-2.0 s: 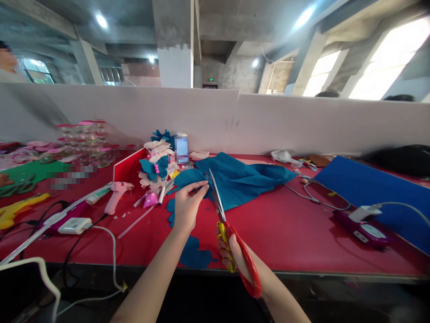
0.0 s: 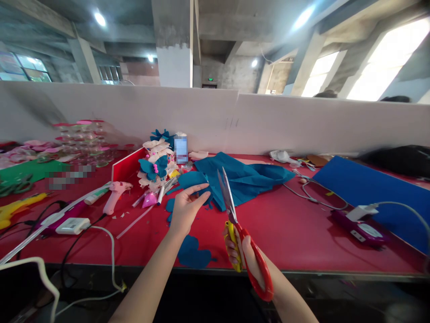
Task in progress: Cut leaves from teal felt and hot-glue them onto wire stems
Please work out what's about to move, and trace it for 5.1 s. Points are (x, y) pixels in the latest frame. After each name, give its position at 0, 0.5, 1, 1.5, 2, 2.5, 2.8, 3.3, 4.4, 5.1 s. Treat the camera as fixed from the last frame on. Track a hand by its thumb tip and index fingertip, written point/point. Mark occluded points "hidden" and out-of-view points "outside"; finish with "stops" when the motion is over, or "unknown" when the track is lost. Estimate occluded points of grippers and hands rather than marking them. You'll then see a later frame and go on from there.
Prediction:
scissors with red and yellow handles: (235, 223) (252, 216) (257, 209) (253, 210) (260, 204) (257, 210) stops
teal felt leaf piece: (193, 183) (194, 187) (210, 225) (209, 226) (207, 226) (202, 215) (206, 215) (209, 219) (206, 212) (207, 213)
left hand: (209, 192)/(207, 184) (204, 196)/(202, 184) (201, 225)/(220, 214) (208, 229)/(219, 226) (202, 227)/(215, 227) (195, 220)/(205, 224) (204, 219)/(211, 220) (202, 219)/(204, 220) (206, 213)/(209, 204) (208, 216)/(210, 206)
right hand: (240, 234)/(228, 242) (248, 213)/(238, 228) (236, 219)/(237, 223) (220, 225)/(233, 220) (235, 213)/(244, 215) (254, 213)/(252, 208) (211, 211)/(212, 216) (213, 205)/(213, 219) (224, 213)/(219, 213) (222, 216)/(217, 215)

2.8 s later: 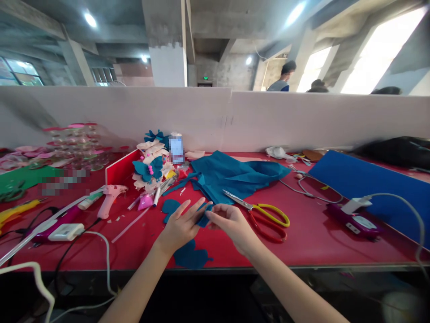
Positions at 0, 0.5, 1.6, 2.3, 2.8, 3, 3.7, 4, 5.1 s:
left hand: (199, 219)/(206, 220) (196, 219)/(200, 220) (200, 213)/(203, 204) (202, 216)/(204, 206) (201, 216)/(204, 207) (201, 219)/(204, 211) (200, 223)/(204, 211) (199, 222)/(202, 208) (199, 221)/(201, 204)
right hand: (204, 211)/(207, 216) (207, 205)/(207, 219) (218, 213)/(213, 212) (216, 215)/(211, 215) (215, 218)/(211, 215) (211, 219)/(209, 215) (208, 209)/(206, 215) stops

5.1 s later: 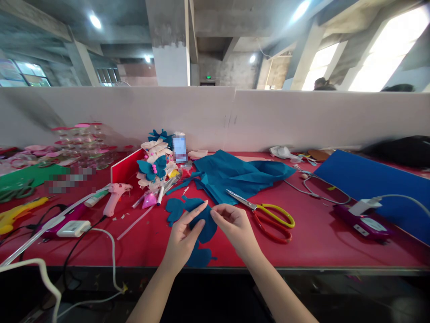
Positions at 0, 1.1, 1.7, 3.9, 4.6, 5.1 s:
teal felt leaf piece: (203, 218) (198, 216) (193, 211) (193, 198) (193, 198) (188, 200)
left hand: (204, 220)/(205, 203) (205, 212)/(201, 197) (202, 210)/(198, 197) (200, 193)/(192, 181) (200, 193)/(193, 181) (194, 197)/(188, 184)
right hand: (211, 210)/(210, 216) (211, 208)/(210, 214) (253, 205)/(254, 204) unknown

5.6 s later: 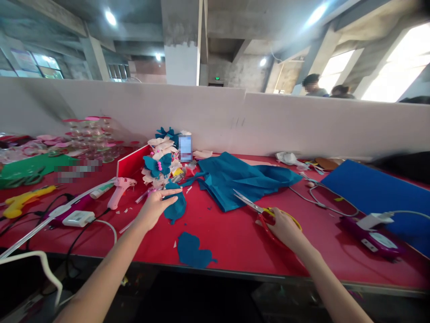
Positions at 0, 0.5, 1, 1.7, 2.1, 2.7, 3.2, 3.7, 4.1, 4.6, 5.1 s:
teal felt leaf piece: (194, 252) (194, 252) (194, 252) (194, 252) (194, 252) (191, 247) (201, 250) (205, 239) (203, 236) (205, 217) (203, 220)
left hand: (180, 196)/(181, 188) (176, 196)/(180, 191) (176, 190)/(176, 199) (178, 209)/(172, 214) (178, 213)/(169, 216) (169, 216)/(169, 216) (206, 271)/(207, 244) (208, 224)/(209, 228) (206, 220)/(208, 221) (207, 222)/(209, 211) (210, 225)/(214, 218)
right hand: (259, 218)/(267, 212) (239, 212)/(234, 200) (181, 191)/(188, 198) (183, 198)/(184, 201) (183, 203)/(186, 203) (200, 267)/(193, 261) (215, 257)/(208, 257) (212, 234)/(205, 237) (209, 237)/(208, 241) (212, 223)/(210, 228) (212, 213)/(212, 216)

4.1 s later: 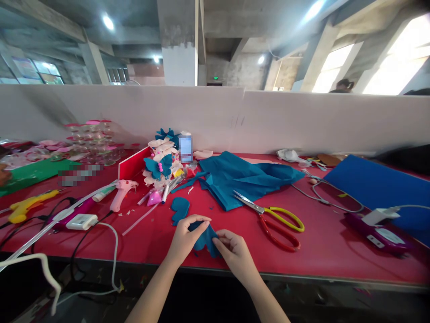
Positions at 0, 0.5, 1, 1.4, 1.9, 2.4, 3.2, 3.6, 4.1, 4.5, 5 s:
scissors with red and yellow handles: (263, 211) (263, 211) (263, 211) (263, 211) (264, 212) (271, 208) (242, 209) (239, 205) (241, 204) (243, 215) (235, 220)
teal felt leaf piece: (205, 237) (206, 218) (204, 221) (204, 221) (194, 214) (198, 235) (205, 232) (207, 227) stops
left hand: (208, 221)/(210, 221) (209, 223)/(211, 211) (212, 226)/(216, 219) (210, 227)/(215, 216) (207, 220)/(206, 215) (202, 221)/(206, 225) (201, 220)/(200, 205) (215, 224)/(218, 214) (216, 220)/(218, 216) (218, 221)/(219, 215) (219, 223)/(221, 216)
right hand: (212, 237)/(211, 242) (214, 223)/(213, 229) (214, 213)/(214, 216) (227, 209)/(226, 214) (273, 227)/(271, 211) (262, 221)/(265, 221) (220, 219)/(230, 220) (219, 215)/(229, 217) (221, 214)/(232, 216) (223, 225)/(232, 216) (225, 223)/(235, 217)

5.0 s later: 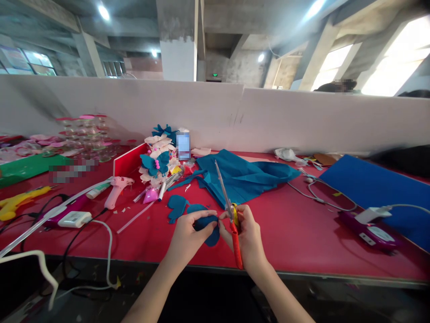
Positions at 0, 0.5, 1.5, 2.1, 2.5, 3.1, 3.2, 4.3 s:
scissors with red and yellow handles: (232, 218) (235, 214) (236, 227) (232, 229) (231, 227) stops
teal felt leaf piece: (205, 223) (204, 227) (199, 212) (198, 203) (196, 197) stops
left hand: (216, 221)/(218, 214) (216, 223)/(221, 220) (205, 203)/(205, 197) (203, 194)/(201, 190) (202, 191)/(197, 184) (202, 188)/(183, 177) (202, 187)/(183, 177) (200, 190)/(188, 182)
right hand: (221, 221)/(232, 215) (224, 224)/(231, 215) (230, 234)/(231, 238) (227, 238)/(228, 240) (225, 237)/(227, 238) (228, 242)/(228, 238) (228, 242)/(229, 239) (222, 238)/(236, 223)

